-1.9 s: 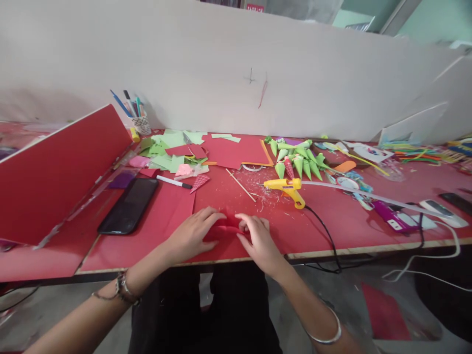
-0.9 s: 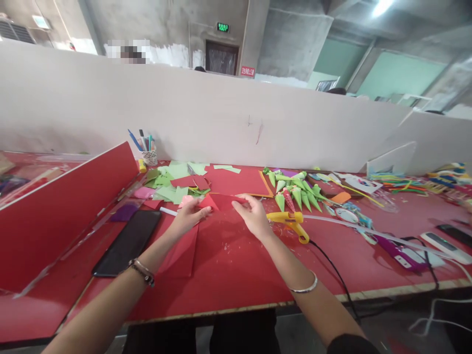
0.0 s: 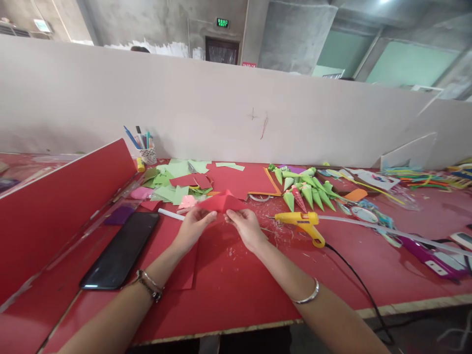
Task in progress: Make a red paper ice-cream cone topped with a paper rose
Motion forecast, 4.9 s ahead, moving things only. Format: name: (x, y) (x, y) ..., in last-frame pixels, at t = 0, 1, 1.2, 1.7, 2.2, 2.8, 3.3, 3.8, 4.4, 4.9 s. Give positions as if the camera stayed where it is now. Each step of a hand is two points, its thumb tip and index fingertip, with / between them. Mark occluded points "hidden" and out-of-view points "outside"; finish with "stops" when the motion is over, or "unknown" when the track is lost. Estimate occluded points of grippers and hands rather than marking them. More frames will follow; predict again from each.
small folded red paper: (222, 204) (219, 209) (219, 208) (217, 211) (218, 208) (221, 208) (217, 212) stops
left hand: (216, 211)/(214, 214) (219, 218)/(215, 222) (221, 219)/(217, 220) (224, 220)/(220, 217) (222, 219)/(219, 221) (214, 213)/(214, 204) (220, 227)/(218, 226) (224, 220)/(215, 234) (221, 217)/(217, 228) (216, 212)/(212, 224)
right hand: (227, 212)/(226, 214) (222, 218)/(221, 222) (222, 217)/(221, 220) (223, 218)/(224, 217) (223, 216)/(223, 217) (226, 214)/(224, 209) (222, 218)/(225, 219) (223, 217)/(226, 221) (222, 216)/(221, 234) (222, 217)/(222, 235)

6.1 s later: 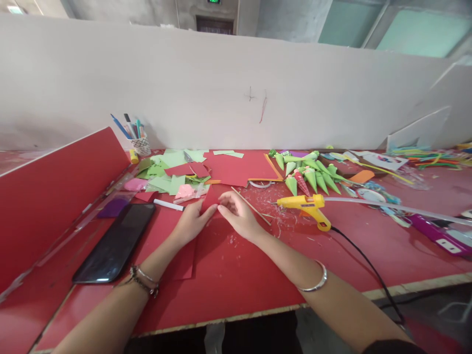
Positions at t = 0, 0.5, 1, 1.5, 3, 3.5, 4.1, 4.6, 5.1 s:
small folded red paper: (214, 199) (218, 201) (219, 202) (222, 205) (223, 203) (220, 199) (217, 199) stops
left hand: (219, 206)/(209, 221) (224, 211)/(215, 230) (224, 209)/(216, 232) (222, 207)/(216, 230) (215, 202)/(213, 216) (219, 207)/(217, 191) (216, 202)/(220, 197) (212, 199)/(204, 220) (216, 202)/(208, 226)
right hand: (221, 207)/(220, 206) (221, 204)/(224, 208) (224, 202)/(227, 203) (224, 200)/(226, 214) (223, 199)/(225, 222) (225, 198)/(225, 224) (217, 207)/(219, 224) (219, 203)/(225, 225) (218, 206)/(219, 219)

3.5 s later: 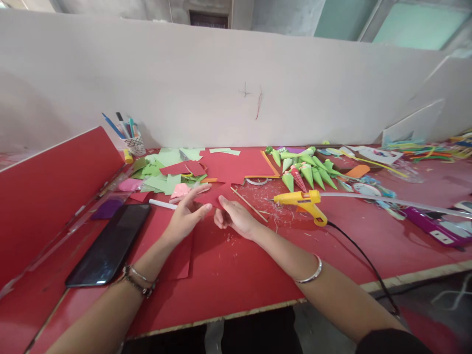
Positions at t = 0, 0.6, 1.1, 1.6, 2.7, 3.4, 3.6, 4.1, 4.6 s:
small folded red paper: (215, 198) (212, 198) (212, 197) (210, 199) (212, 199) (206, 205) (206, 209) (202, 214) (203, 214)
left hand: (215, 205)/(213, 189) (211, 201)/(216, 196) (207, 197)/(200, 219) (212, 201)/(205, 225) (213, 201)/(204, 221) (204, 195)/(215, 195) (196, 189)/(214, 198) (198, 193)/(205, 201) (199, 195)/(207, 201)
right hand: (221, 196)/(221, 223) (213, 206)/(215, 223) (215, 202)/(222, 223) (214, 204)/(215, 217) (221, 197)/(223, 197) (212, 217)/(209, 204) (212, 220)/(207, 207) (210, 219)/(207, 211) (213, 211)/(214, 214)

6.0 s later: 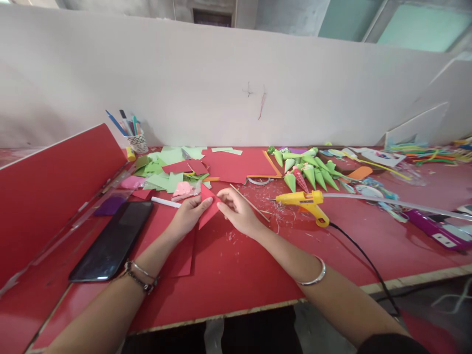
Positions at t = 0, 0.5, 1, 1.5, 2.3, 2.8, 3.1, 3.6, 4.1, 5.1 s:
small folded red paper: (208, 206) (208, 205) (210, 200) (213, 198) (213, 195) (207, 201) stops
left hand: (214, 199)/(215, 208) (209, 195)/(209, 211) (211, 198)/(214, 215) (211, 201)/(221, 215) (212, 197)/(210, 214) (209, 195)/(202, 211) (210, 196)/(200, 210) (211, 198)/(202, 212) (211, 197)/(205, 210) (215, 203)/(207, 211)
right hand: (219, 204)/(217, 201) (217, 208)/(214, 201) (220, 202)/(220, 205) (222, 200)/(223, 198) (218, 202)/(220, 207) (212, 214)/(219, 218) (213, 216)/(222, 221) (213, 215)/(224, 225) (213, 213)/(214, 225) (215, 212)/(214, 221)

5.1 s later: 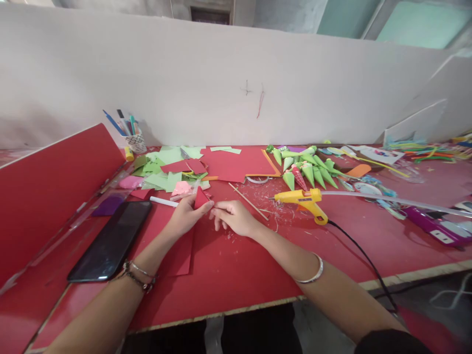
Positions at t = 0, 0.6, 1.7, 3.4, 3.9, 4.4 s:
small folded red paper: (203, 199) (203, 197) (201, 193) (219, 188) stops
red paper sheet: (173, 255) (173, 255) (173, 255) (164, 250) (195, 255) (229, 260)
left hand: (213, 202)/(206, 210) (213, 201)/(202, 216) (206, 195)/(208, 217) (189, 235)/(187, 214) unknown
right hand: (214, 211)/(212, 221) (212, 208)/(211, 219) (214, 207)/(212, 217) (227, 189)/(220, 200) (220, 218)/(214, 220) (254, 263)/(244, 266)

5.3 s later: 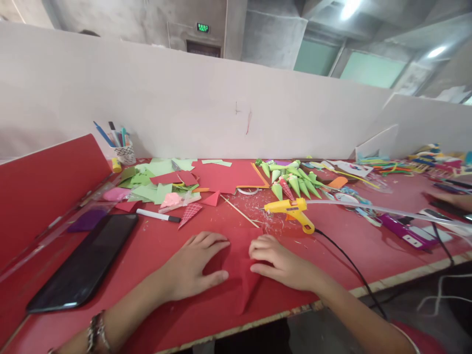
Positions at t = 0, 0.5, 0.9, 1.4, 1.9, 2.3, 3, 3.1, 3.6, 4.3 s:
red paper sheet: (242, 265) (238, 263) (237, 262) (237, 260) (235, 259) (236, 259) (234, 258) (235, 261) (232, 260) (228, 263)
red checkered paper cone: (190, 213) (190, 213) (190, 213) (182, 203) (184, 197) (187, 200) (188, 206) stops
left hand: (227, 276)/(233, 245) (219, 244)/(215, 227) (197, 213)/(190, 201) (191, 212)/(188, 205) (185, 201)/(192, 194) (192, 208)/(196, 194) (193, 214)/(194, 196) (195, 213)/(198, 196) (232, 276)/(230, 230) (230, 289)/(228, 235)
right hand: (250, 267)/(253, 272) (237, 255)/(242, 258) (238, 253)/(244, 258) (238, 253)/(242, 259) (238, 255)/(244, 261) (238, 255)/(244, 261) (243, 254)/(241, 259) (242, 254)/(242, 259) (236, 248)/(242, 254) (232, 244)/(240, 251)

